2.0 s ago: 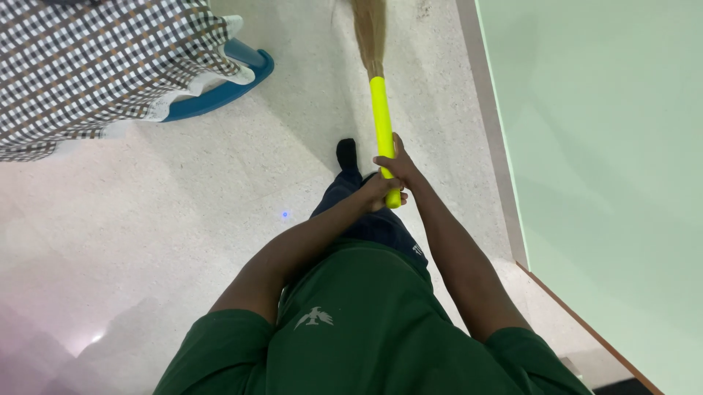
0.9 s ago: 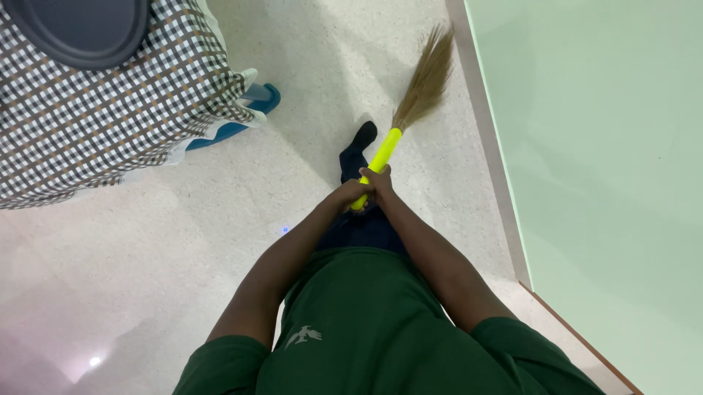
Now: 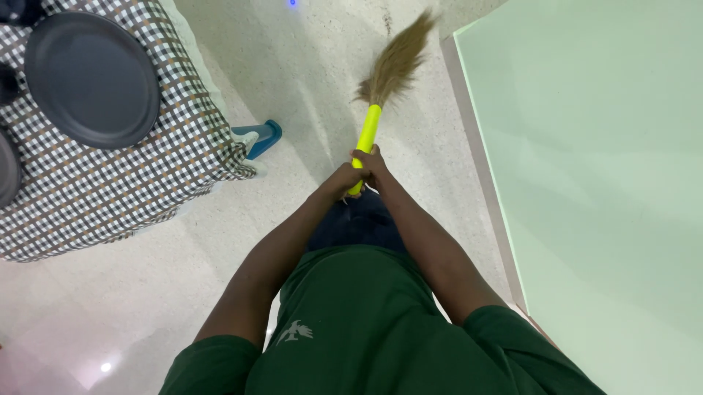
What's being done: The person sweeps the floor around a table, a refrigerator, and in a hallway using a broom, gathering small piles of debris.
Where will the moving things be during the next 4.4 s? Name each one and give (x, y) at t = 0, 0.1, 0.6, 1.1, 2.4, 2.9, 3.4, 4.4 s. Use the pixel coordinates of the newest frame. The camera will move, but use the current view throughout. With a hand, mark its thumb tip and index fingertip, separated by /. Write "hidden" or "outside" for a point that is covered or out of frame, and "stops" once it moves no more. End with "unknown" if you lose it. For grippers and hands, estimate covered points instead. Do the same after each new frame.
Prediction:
grass broom with neon yellow handle: (373, 112) (379, 97) (355, 100) (386, 40) (279, 25) outside outside outside
left hand: (371, 172)/(367, 175) (371, 171)/(369, 169) (381, 167)/(381, 167) (380, 143)/(377, 139) (323, 86)/(329, 91) (310, 39)/(311, 42) (339, 35)/(344, 38) outside
right hand: (352, 152)/(363, 147) (354, 148)/(368, 137) (355, 153)/(371, 137) (362, 121)/(387, 99) (295, 78)/(303, 67) (290, 28)/(309, 0) (314, 18)/(324, 15) outside

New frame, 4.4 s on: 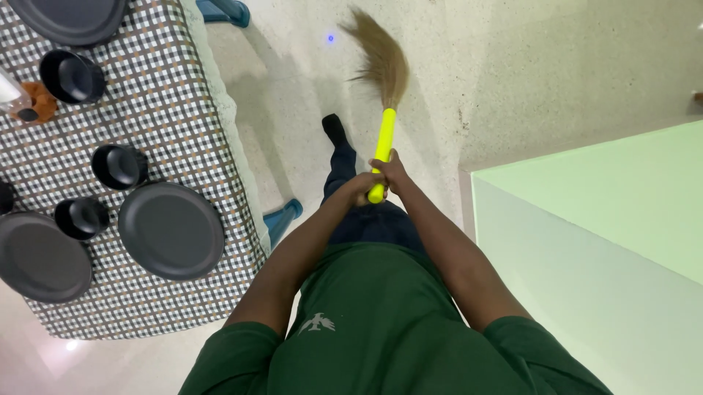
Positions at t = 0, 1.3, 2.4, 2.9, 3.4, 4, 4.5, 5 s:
grass broom with neon yellow handle: (389, 115) outside outside outside outside outside outside outside
left hand: (387, 179)/(388, 182) (334, 78)/(338, 79) outside outside outside outside outside outside
right hand: (370, 162)/(383, 152) (324, 60)/(353, 46) outside outside outside outside outside outside

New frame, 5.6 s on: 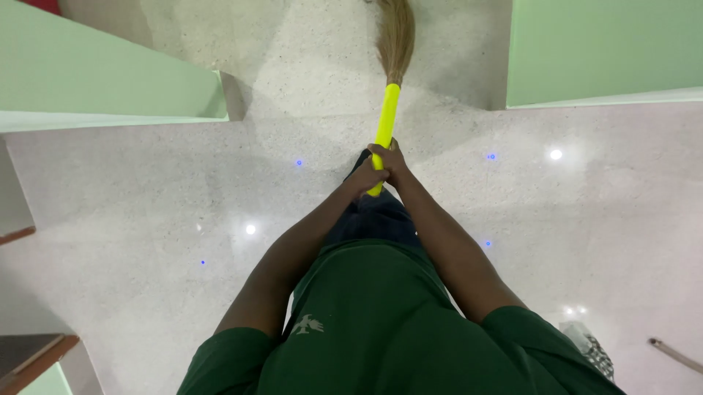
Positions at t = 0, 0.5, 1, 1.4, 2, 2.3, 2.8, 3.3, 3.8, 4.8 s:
grass broom with neon yellow handle: (392, 91) (438, 142) (423, 99) (373, 130) (375, 65) (322, 88) (353, 26) (372, 53) outside (432, 8)
left hand: (390, 172)/(389, 165) (398, 183)/(393, 187) (376, 174)/(377, 162) (336, 164)/(333, 166) (316, 132)/(320, 130) (287, 115)/(286, 119) (306, 112)/(313, 106) (338, 98)/(335, 104) (398, 78)/(402, 72) (408, 65)/(405, 73)
right hand: (371, 147)/(379, 141) (396, 158)/(398, 163) (377, 138)/(388, 139) (338, 138)/(338, 148) (324, 102)/(337, 109) (287, 98)/(288, 107) (311, 82)/(326, 81) (334, 74)/(344, 82) (395, 47)/(409, 50) (394, 42)/(399, 50)

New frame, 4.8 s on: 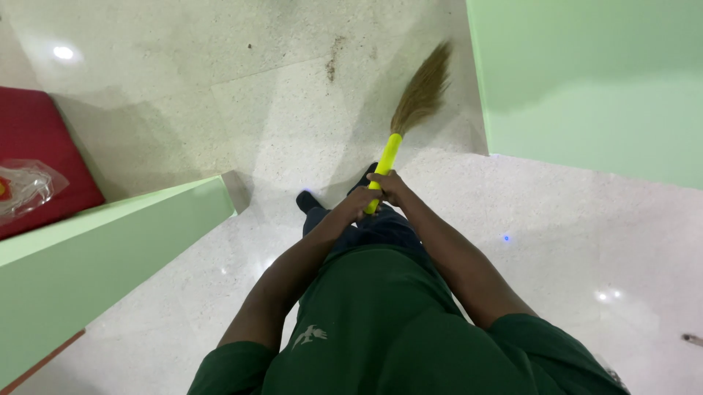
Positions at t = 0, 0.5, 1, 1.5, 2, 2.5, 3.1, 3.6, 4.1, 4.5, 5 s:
grass broom with neon yellow handle: (394, 139) (360, 99) (335, 112) (262, 52) (268, 124) (306, 98) (393, 62) (391, 92) (400, 10) (336, 65) outside
left hand: (382, 193)/(382, 197) (369, 183)/(365, 176) (344, 166)/(343, 172) (336, 151)/(333, 140) (326, 152)/(331, 150) (390, 137)/(390, 133) (447, 113)/(447, 114) (458, 118)/(461, 118) (448, 93)/(446, 94) (406, 83)/(408, 84) (359, 56)/(361, 58)
right hand: (367, 174)/(374, 173) (350, 158)/(359, 152) (327, 154)/(335, 154) (302, 141)/(312, 106) (303, 156)/(308, 142) (361, 143)/(356, 119) (415, 113)/(417, 96) (426, 123)/(425, 113) (420, 83)/(424, 59) (377, 95)/(374, 83) (334, 56)/(345, 28)

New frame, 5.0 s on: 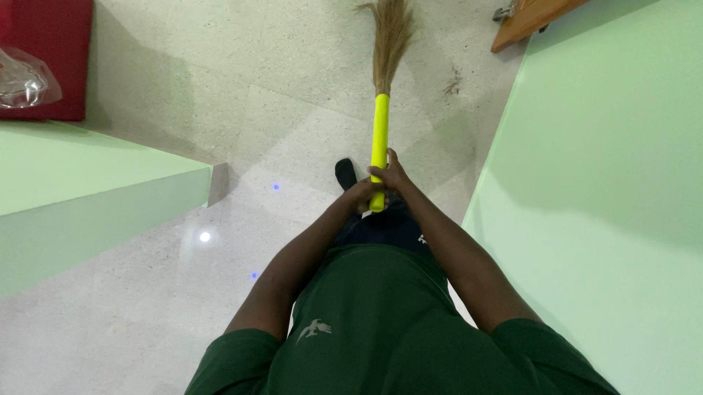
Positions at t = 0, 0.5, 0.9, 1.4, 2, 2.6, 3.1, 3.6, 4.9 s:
grass broom with neon yellow handle: (382, 101) (332, 108) (383, 41) (361, 39) (458, 36) (419, 28) (402, 29) outside outside
left hand: (387, 185)/(388, 184) (366, 157)/(370, 162) (369, 119)/(368, 123) (384, 101)/(384, 105) (413, 104)/(411, 107) (375, 68)/(369, 76) (340, 50)/(336, 57) (344, 7)/(340, 14) outside
right hand: (369, 170)/(389, 149) (342, 154)/(352, 140) (354, 102)/(368, 95) (363, 86)/(368, 86) (412, 77)/(420, 85) (378, 45)/(381, 56) (350, 34)/(357, 50) outside/(359, 15) outside

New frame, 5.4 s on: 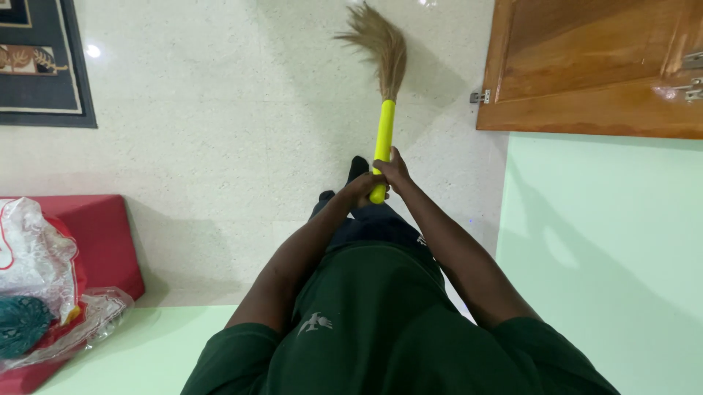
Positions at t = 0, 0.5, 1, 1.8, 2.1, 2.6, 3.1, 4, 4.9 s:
grass broom with neon yellow handle: (388, 106) (389, 131) (379, 69) (297, 32) (232, 33) outside outside outside outside
left hand: (386, 179)/(385, 181) (403, 183)/(403, 189) (387, 162)/(384, 162) (318, 110)/(318, 113) (297, 101)/(300, 99) (290, 32)/(300, 38) outside outside outside
right hand: (375, 164)/(391, 147) (387, 170)/(397, 162) (371, 142)/(388, 122) (297, 98)/(316, 100) (270, 102)/(277, 101) (268, 46)/(279, 51) (213, 11)/(219, 13) (115, 9)/(122, 4) outside

